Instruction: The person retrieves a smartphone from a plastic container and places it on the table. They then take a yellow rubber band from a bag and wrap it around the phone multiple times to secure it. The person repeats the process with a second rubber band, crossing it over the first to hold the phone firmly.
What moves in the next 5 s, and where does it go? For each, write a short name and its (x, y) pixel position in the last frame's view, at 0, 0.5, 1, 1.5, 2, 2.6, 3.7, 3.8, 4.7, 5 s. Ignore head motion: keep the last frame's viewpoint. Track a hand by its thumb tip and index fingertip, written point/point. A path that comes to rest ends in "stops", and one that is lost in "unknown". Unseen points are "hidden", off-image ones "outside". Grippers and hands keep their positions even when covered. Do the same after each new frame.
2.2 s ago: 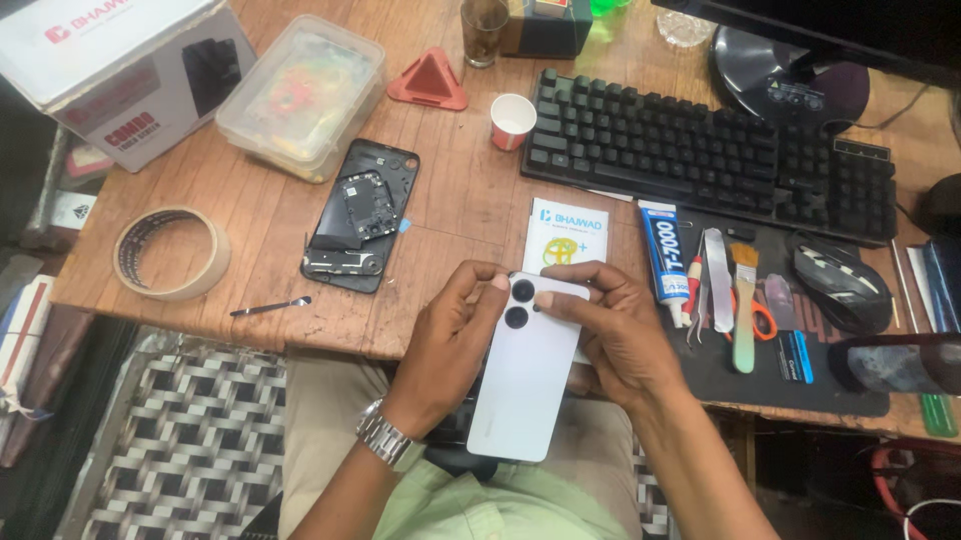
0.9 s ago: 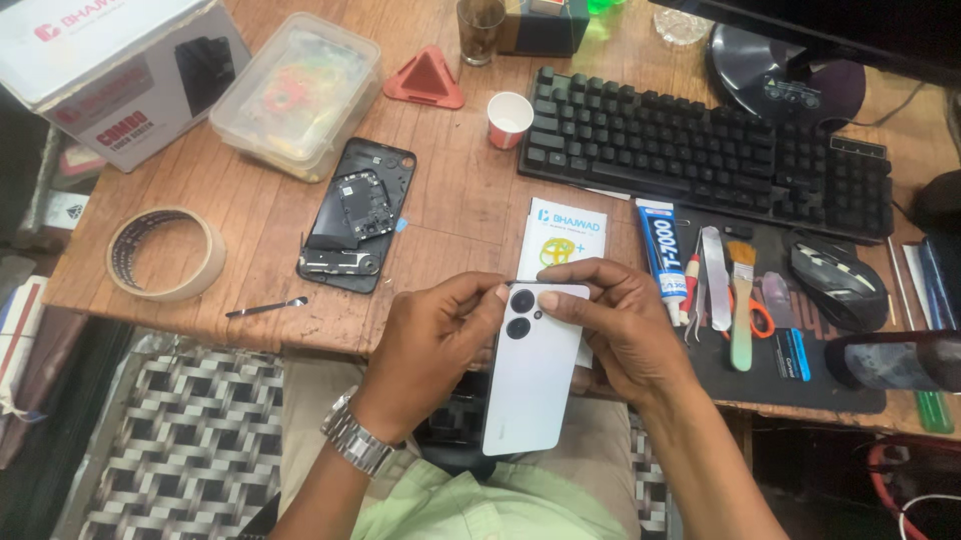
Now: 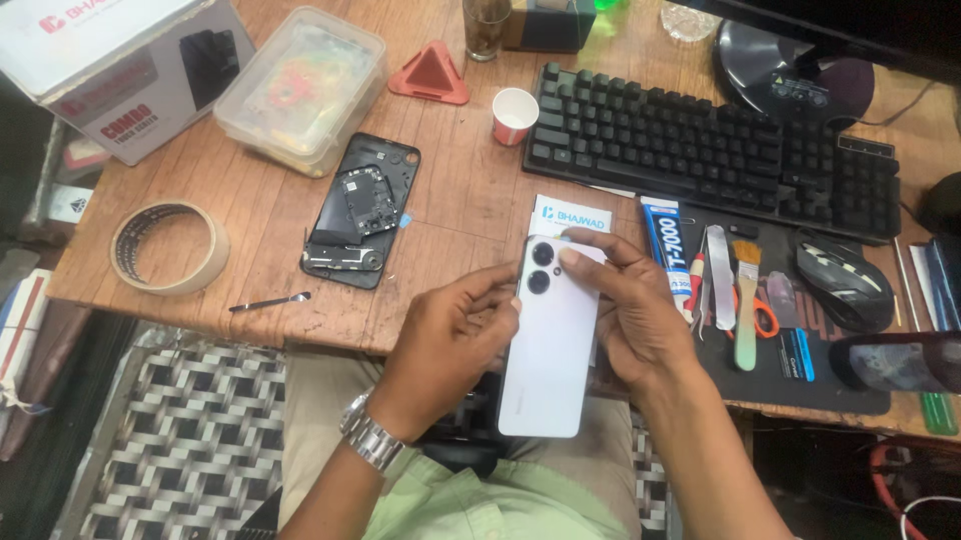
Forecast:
white smartphone with printed screen film: (550, 337) (540, 288) (512, 264) (524, 263) (485, 280) (497, 290) (541, 333) (531, 332) (470, 305) (468, 307)
yellow rubber band: hidden hidden hidden hidden hidden (587, 232) (572, 253) (560, 255) (489, 272) (490, 280)
left hand: (517, 312)/(520, 271) (507, 298)/(508, 254) (492, 309)/(488, 259) (511, 293)/(507, 248) (487, 240)/(507, 236) (494, 251)/(502, 243) (558, 288)/(561, 256) (548, 281)/(550, 249) (467, 247)/(457, 231) (464, 247)/(462, 229)
right hand: (569, 263)/(566, 239) (561, 290)/(552, 276) (537, 311)/(528, 288) (546, 323)/(557, 280) (583, 300)/(578, 267) (601, 238)/(601, 233) (585, 260)/(595, 263) (581, 270)/(594, 272) (530, 323)/(492, 307) (521, 342)/(489, 346)

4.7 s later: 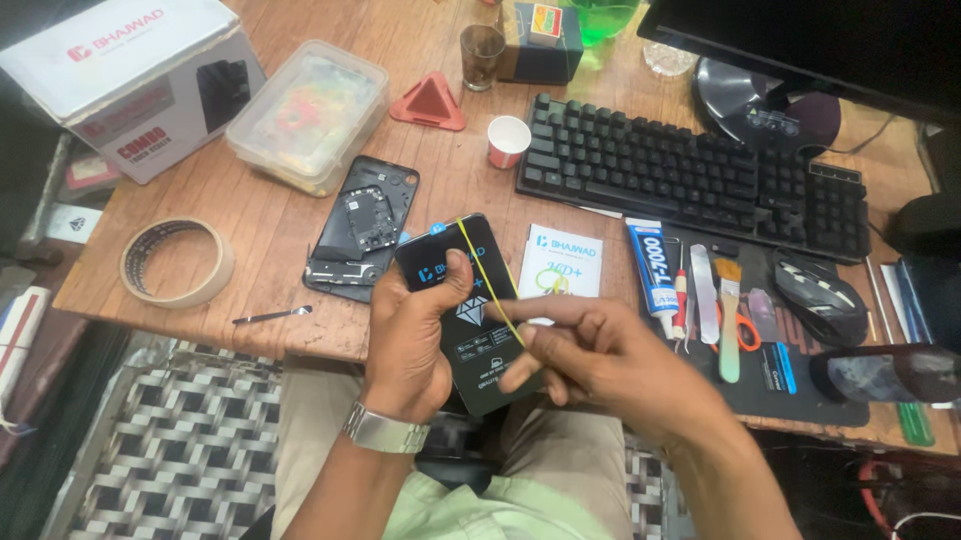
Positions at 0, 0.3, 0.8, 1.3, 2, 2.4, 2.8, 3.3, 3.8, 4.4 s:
white smartphone with printed screen film: (470, 315) (468, 316) (441, 279) (420, 275) (416, 269) (397, 269) (393, 280) (438, 315) (474, 359) (471, 361)
yellow rubber band: (488, 285) (489, 292) (423, 288) (400, 299) (399, 286) (383, 297) (379, 304) (446, 272) (515, 279) (609, 225)
left hand: (468, 262)/(458, 247) (465, 260)/(464, 245) (418, 243)/(408, 221) (378, 233)/(371, 212) (352, 221)/(359, 188) (335, 226)/(334, 192) (330, 237)/(334, 204) (425, 264)/(428, 227) (494, 318)/(502, 275) (489, 309)/(504, 274)
right hand: (526, 332)/(490, 317) (517, 350)/(487, 354) (449, 373)/(432, 361) (446, 414)/(429, 413) (488, 383)/(468, 396) (418, 426)/(422, 413) (420, 424)/(428, 395) (461, 348)/(472, 335) (540, 291)/(537, 324) (615, 242)/(603, 240)

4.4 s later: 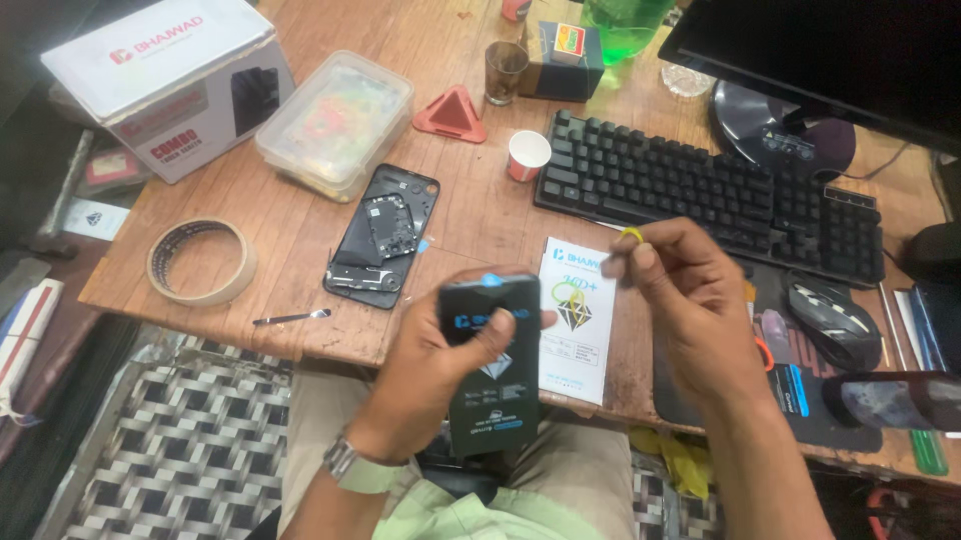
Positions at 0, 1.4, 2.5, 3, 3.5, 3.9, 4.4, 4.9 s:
white smartphone with printed screen film: (493, 366) (530, 361) (517, 333) (495, 292) (481, 293) (452, 266) (500, 294) (509, 283)
yellow rubber band: (631, 237) (644, 300) (549, 323) (521, 293) (507, 274) (473, 248) (511, 273) (514, 259)
left hand: (513, 314)/(526, 281) (555, 294)/(556, 284) (523, 277)/(517, 267) (472, 228)/(469, 217) (455, 227)/(445, 220) (404, 205)/(391, 182) (435, 237)/(432, 205) (412, 228)/(420, 223)
right hand: (636, 253)/(624, 251) (647, 315)/(642, 283) (540, 381)/(570, 354) (549, 373)/(553, 361) (570, 361)/(574, 328) (575, 356)/(573, 332) (592, 330)/(585, 298) (604, 303)/(597, 283)

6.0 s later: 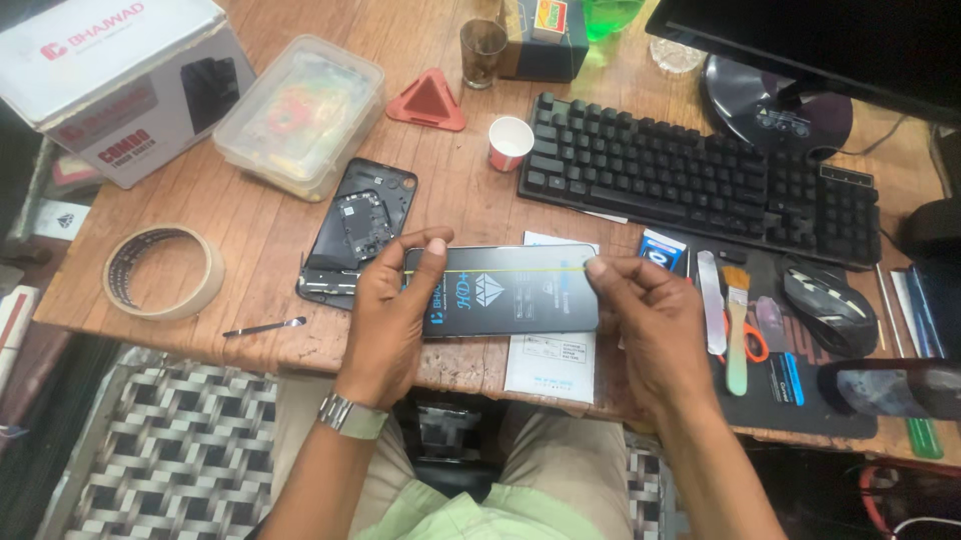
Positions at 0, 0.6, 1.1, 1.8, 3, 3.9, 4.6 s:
white smartphone with printed screen film: (500, 289) (471, 272) (506, 319) (512, 381) (449, 298) (445, 296) (454, 311)
yellow rubber band: (500, 270) (460, 257) (485, 316) (491, 378) (432, 312) (431, 313) (442, 323)
yellow rubber band: hidden (567, 299) (593, 261) (556, 291) (470, 285) (452, 288) (464, 303)
green rubber band: (544, 291) (544, 291) (544, 291) (544, 291) (544, 291) (546, 297) (558, 321)
left hand: (440, 247)/(454, 235) (452, 296)/(448, 244) (501, 317)/(494, 269) (532, 332)/(538, 279) (408, 218)/(411, 213) (378, 244)/(384, 213) (378, 273)/(382, 238)
right hand: (598, 272)/(587, 274) (579, 320)/(582, 295) (600, 282)/(602, 280) (577, 298)/(563, 298) (542, 380)/(547, 383) (552, 309)/(551, 296) (564, 338)/(556, 321)

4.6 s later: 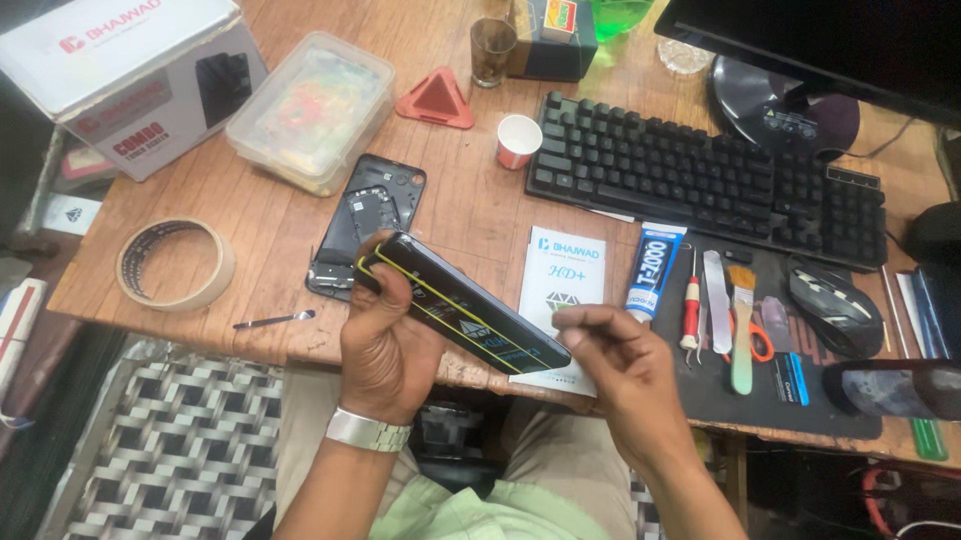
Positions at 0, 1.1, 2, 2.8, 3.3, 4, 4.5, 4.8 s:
white smartphone with printed screen film: (463, 307) (545, 351) (538, 412) (553, 444) (553, 458) (476, 394) (474, 385) (485, 354)
yellow rubber band: (451, 320) (527, 348) (544, 404) (560, 433) (567, 454) (453, 386) (453, 374) (461, 347)
yellow rubber band: (473, 300) (556, 370) (554, 431) (565, 462) (571, 480) (482, 400) (480, 385) (497, 359)
green rubber band: (565, 320) hidden hidden (573, 382) (582, 415) (519, 337) (517, 327) (506, 296)
left hand: (388, 269)/(392, 235) (526, 365)/(537, 339) (520, 417)/(532, 383) (551, 456)/(551, 367) (555, 465)/(556, 427) (469, 339)/(490, 323) (465, 324)/(486, 308) (466, 309)/(474, 278)
right hand: (570, 337)/(562, 320) (560, 288)/(560, 280) (594, 382)/(581, 362) (593, 392)/(592, 346) (606, 413)/(626, 384) (644, 395)/(642, 376) (730, 441)/(705, 470) (734, 343)/(691, 310)

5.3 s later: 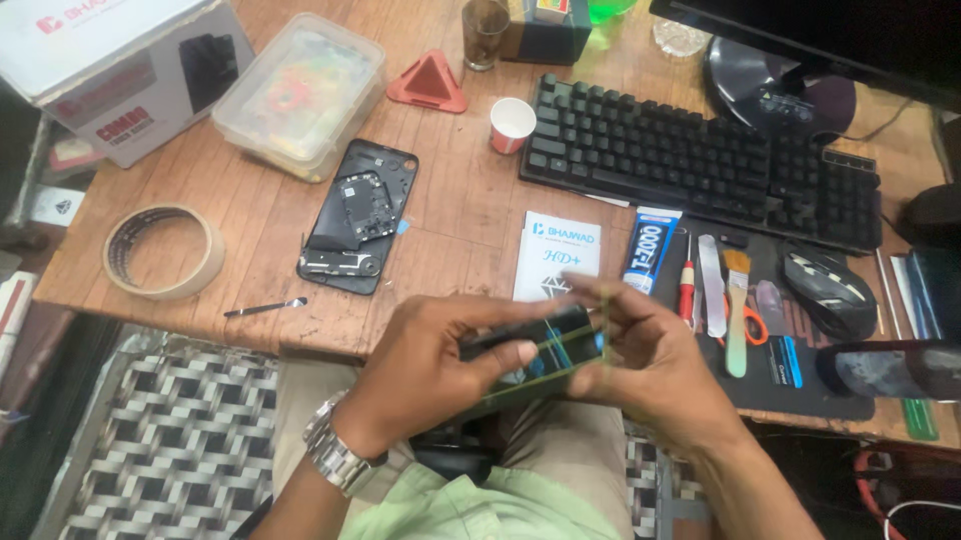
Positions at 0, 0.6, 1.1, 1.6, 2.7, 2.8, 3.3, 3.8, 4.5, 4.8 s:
white smartphone with printed screen film: (518, 364) (529, 329) (566, 287) (544, 306) (550, 314) (549, 314) (550, 310) (554, 315) (531, 323) (531, 323)
yellow rubber band: (526, 357) (511, 318) (556, 289) (528, 307) (534, 317) (533, 317) (535, 312) (537, 317) (528, 327) (528, 327)
yellow rubber band: (533, 381) (539, 341) (588, 280) (563, 303) (567, 311) (566, 311) (567, 307) (571, 312) (554, 336) (554, 336)
green rubber band: (568, 339) (571, 271) (554, 228) (532, 250) (537, 255) (537, 255) (538, 252) (539, 255) (514, 256) (503, 257)
left hand: (529, 357)/(546, 308) (538, 288)/(539, 232) (546, 266)/(523, 241) (500, 262)/(495, 228) (522, 295)/(498, 250) (524, 293)/(502, 248) (526, 289)/(503, 245) (373, 165)/(291, 39) (320, 163)/(286, 86) (301, 163)/(266, 86)
right hand: (571, 382)/(565, 283) (618, 279)/(610, 242) (543, 355)/(622, 262) (528, 370)/(590, 284) (575, 283)/(594, 240) (572, 284)/(592, 249) (575, 278)/(593, 246) (589, 249)/(600, 217) (366, 64)/(365, 99) (348, 71)/(363, 107)

